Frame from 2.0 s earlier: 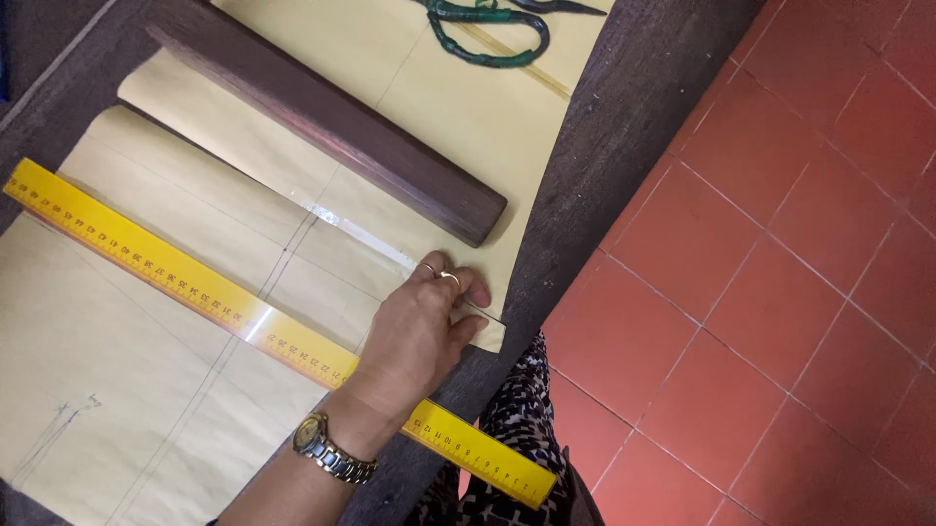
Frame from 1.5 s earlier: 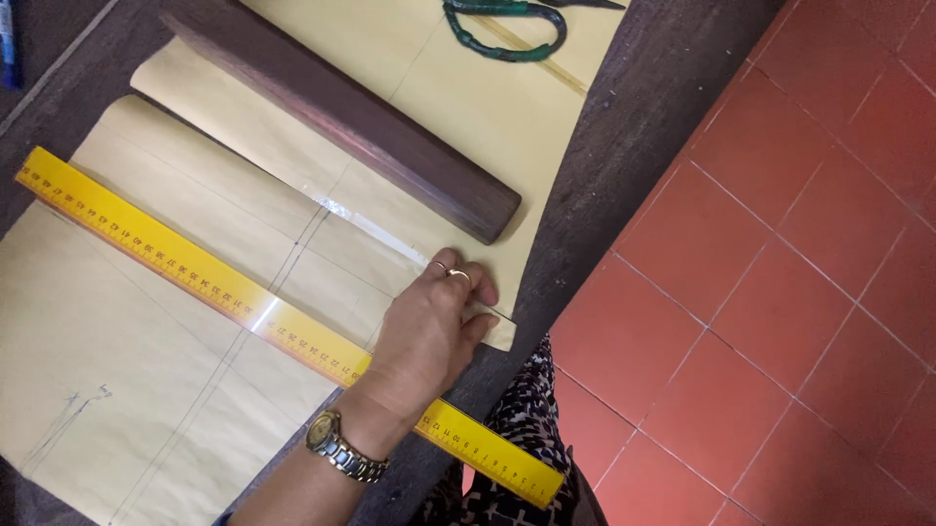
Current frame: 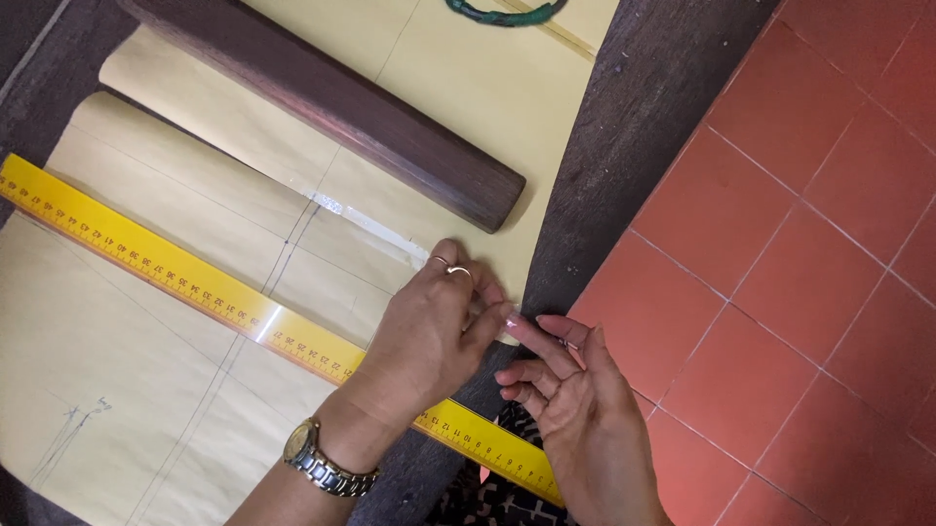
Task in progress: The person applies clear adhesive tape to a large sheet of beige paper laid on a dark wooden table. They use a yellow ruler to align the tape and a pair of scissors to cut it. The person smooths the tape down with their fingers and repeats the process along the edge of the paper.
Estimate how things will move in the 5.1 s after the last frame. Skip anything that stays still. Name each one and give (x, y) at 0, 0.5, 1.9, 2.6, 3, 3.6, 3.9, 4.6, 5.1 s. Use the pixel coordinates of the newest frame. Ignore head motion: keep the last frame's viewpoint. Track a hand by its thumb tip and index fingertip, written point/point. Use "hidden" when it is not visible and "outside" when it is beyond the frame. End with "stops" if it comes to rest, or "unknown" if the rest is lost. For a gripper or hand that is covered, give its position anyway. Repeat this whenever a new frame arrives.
short strip of clear tape: (512, 319) (514, 313) (484, 287) (503, 303) stops
left hand: (510, 310)/(499, 313) (502, 303)/(495, 313) (447, 262)/(441, 275) (495, 292)/(493, 308) (508, 311)/(504, 316) (510, 305)/(500, 314) (505, 302)/(499, 312) (478, 302)/(489, 310) (493, 373)/(487, 377)
right hand: (600, 332)/(540, 319) (607, 328)/(533, 322) (532, 335)/(514, 325) (533, 337)/(516, 328) (534, 339)/(518, 328) stops

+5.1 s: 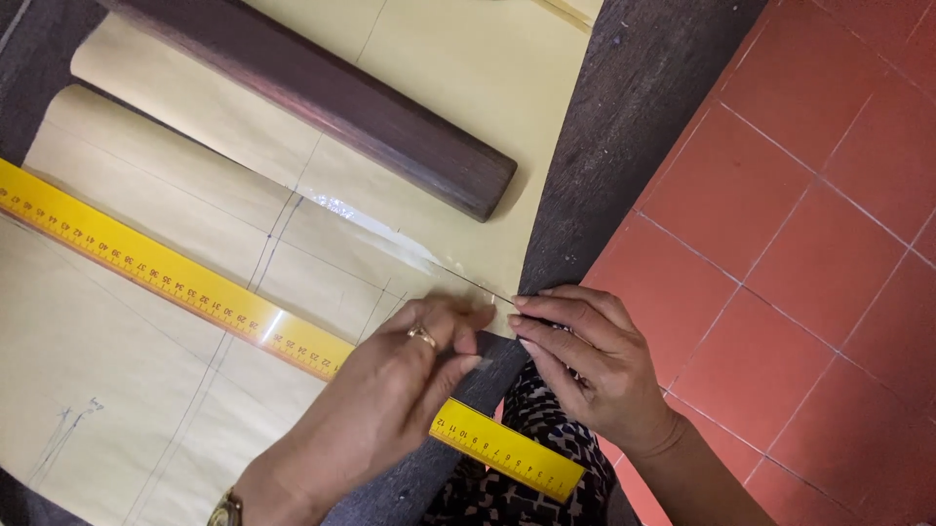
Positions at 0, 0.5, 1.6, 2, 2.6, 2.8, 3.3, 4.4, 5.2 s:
short strip of clear tape: (494, 297) (489, 293) (501, 300) (510, 306) (505, 298) (505, 299) (504, 299) (491, 297) (491, 297)
left hand: (478, 365)/(473, 369) (475, 359)/(489, 329) (510, 299)/(491, 320) (505, 294)/(494, 317) (497, 292)/(489, 300) (500, 291)/(489, 300) (501, 297)/(486, 302) (503, 298)/(481, 274) (417, 279)/(426, 266)
right hand: (526, 334)/(511, 324) (539, 322)/(515, 303) (533, 330)/(510, 320) (532, 331)/(510, 321) (528, 332)/(510, 321) (529, 333)/(508, 320) (530, 335)/(511, 322) (542, 337)/(521, 328) (536, 342)/(514, 321)

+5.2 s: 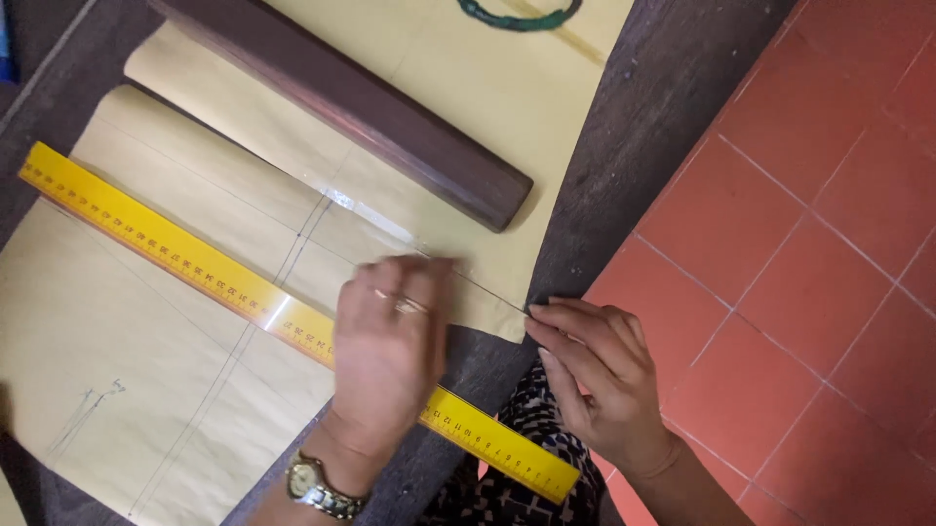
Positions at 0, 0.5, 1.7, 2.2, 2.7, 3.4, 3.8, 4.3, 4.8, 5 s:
yellow ruler: (297, 321) (297, 321) (297, 321) (316, 305) (226, 254) (412, 248) (431, 251) (453, 257) (441, 243) (441, 243)
left hand: (443, 281)/(454, 269) (531, 391)/(518, 293) (392, 403)/(316, 329) (261, 476)/(145, 440) (107, 359)/(157, 357) (380, 271)/(315, 288) (378, 235)/(318, 254) (292, 136)/(203, 124) (310, 155)/(210, 129) (305, 158)/(216, 132)
right hand: (548, 344)/(530, 323) (560, 314)/(543, 299) (486, 389)/(468, 356) (480, 406)/(466, 390) (275, 308)/(238, 271) outside outside (146, 63)/(104, 26) (145, 66)/(107, 25) (149, 65)/(113, 28)

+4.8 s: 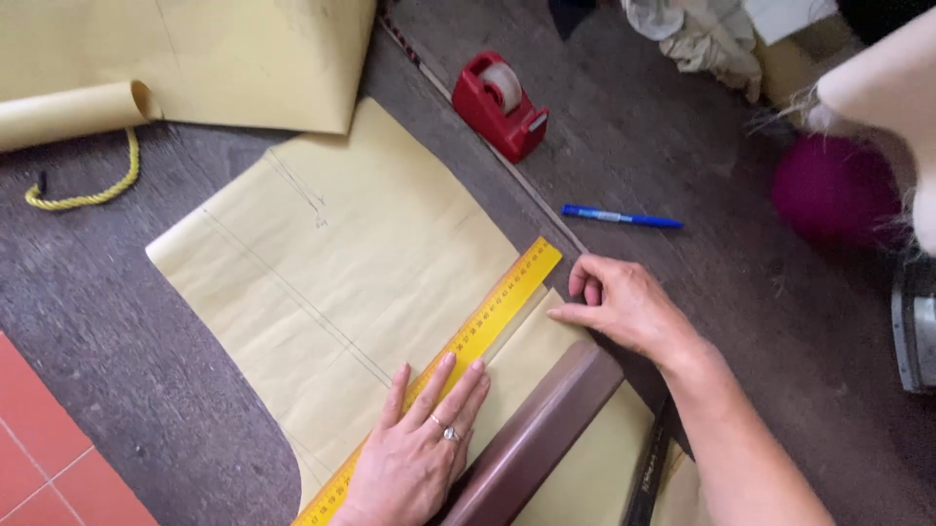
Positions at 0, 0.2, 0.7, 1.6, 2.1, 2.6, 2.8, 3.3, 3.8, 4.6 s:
long strip of clear tape: hidden hidden hidden (566, 155) (617, 157) (672, 373) (668, 498) outside outside outside
left hand: (462, 438)/(490, 380) (461, 429)/(487, 382) (465, 243)/(502, 199) (478, 128)/(500, 79) (479, 125)/(510, 77) (568, 251)/(623, 311) (570, 325)/(651, 397) (499, 448)/(575, 493) outside outside
right hand: (550, 315)/(579, 302) (551, 318)/(578, 304) (564, 99)/(557, 99) (584, 176)/(594, 183) (615, 167)/(622, 173) (702, 330)/(710, 408) (689, 425)/(693, 514) outside outside (635, 500)/(481, 451)

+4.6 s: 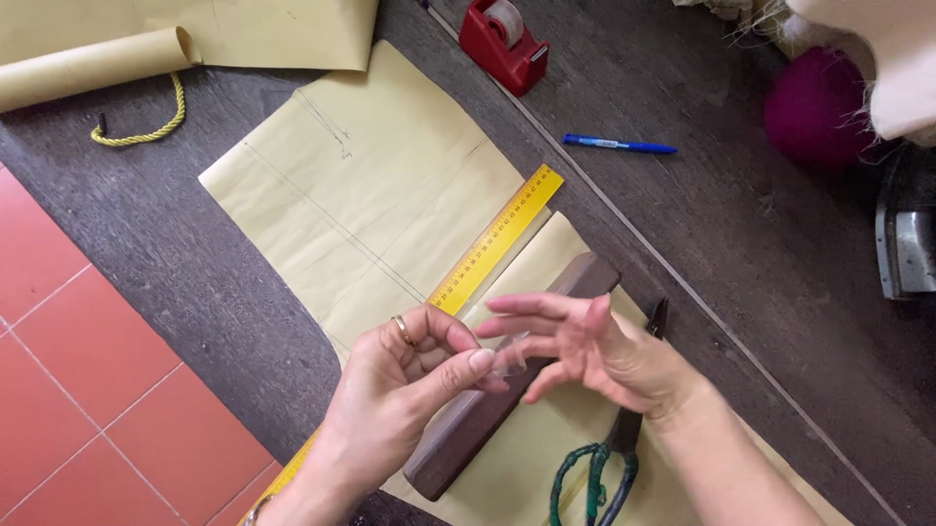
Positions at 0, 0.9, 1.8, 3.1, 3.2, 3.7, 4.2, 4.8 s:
long strip of clear tape: (510, 355) (514, 270) (514, 278) (495, 269) (494, 268) (503, 268) stops
left hand: (487, 360)/(473, 356) (482, 292)/(470, 285) (491, 304)/(485, 305) (464, 295)/(457, 298) (462, 293)/(456, 296) (475, 298)/(467, 304) stops
right hand: (601, 303)/(487, 310) (550, 257)/(539, 218) (542, 256)/(534, 238) (522, 252)/(525, 236) stops

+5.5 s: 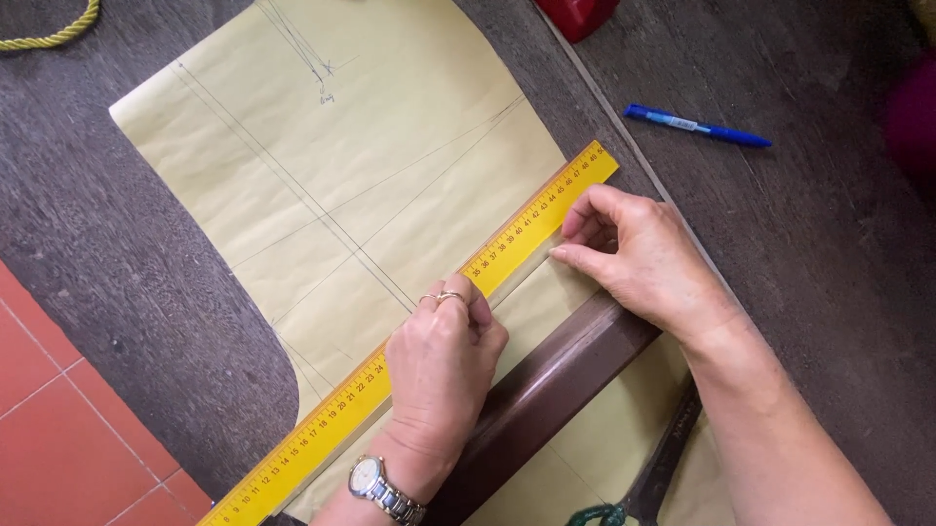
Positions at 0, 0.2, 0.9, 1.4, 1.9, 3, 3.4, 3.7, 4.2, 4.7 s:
long strip of clear tape: (525, 283) (525, 284) (526, 282) (529, 279) (532, 278) (537, 276) stops
left hand: (475, 320)/(473, 322) (480, 320)/(475, 320) (477, 312)/(480, 309) (486, 319)/(504, 311) (494, 349)/(507, 309) (510, 348)/(522, 307) (508, 306)/(515, 262) (511, 316)/(530, 260) stops
right hand: (554, 255)/(566, 243) (553, 254)/(565, 243) (555, 253)/(568, 242) (556, 253)/(571, 243) (559, 254)/(552, 237) (569, 254)/(562, 236) stops

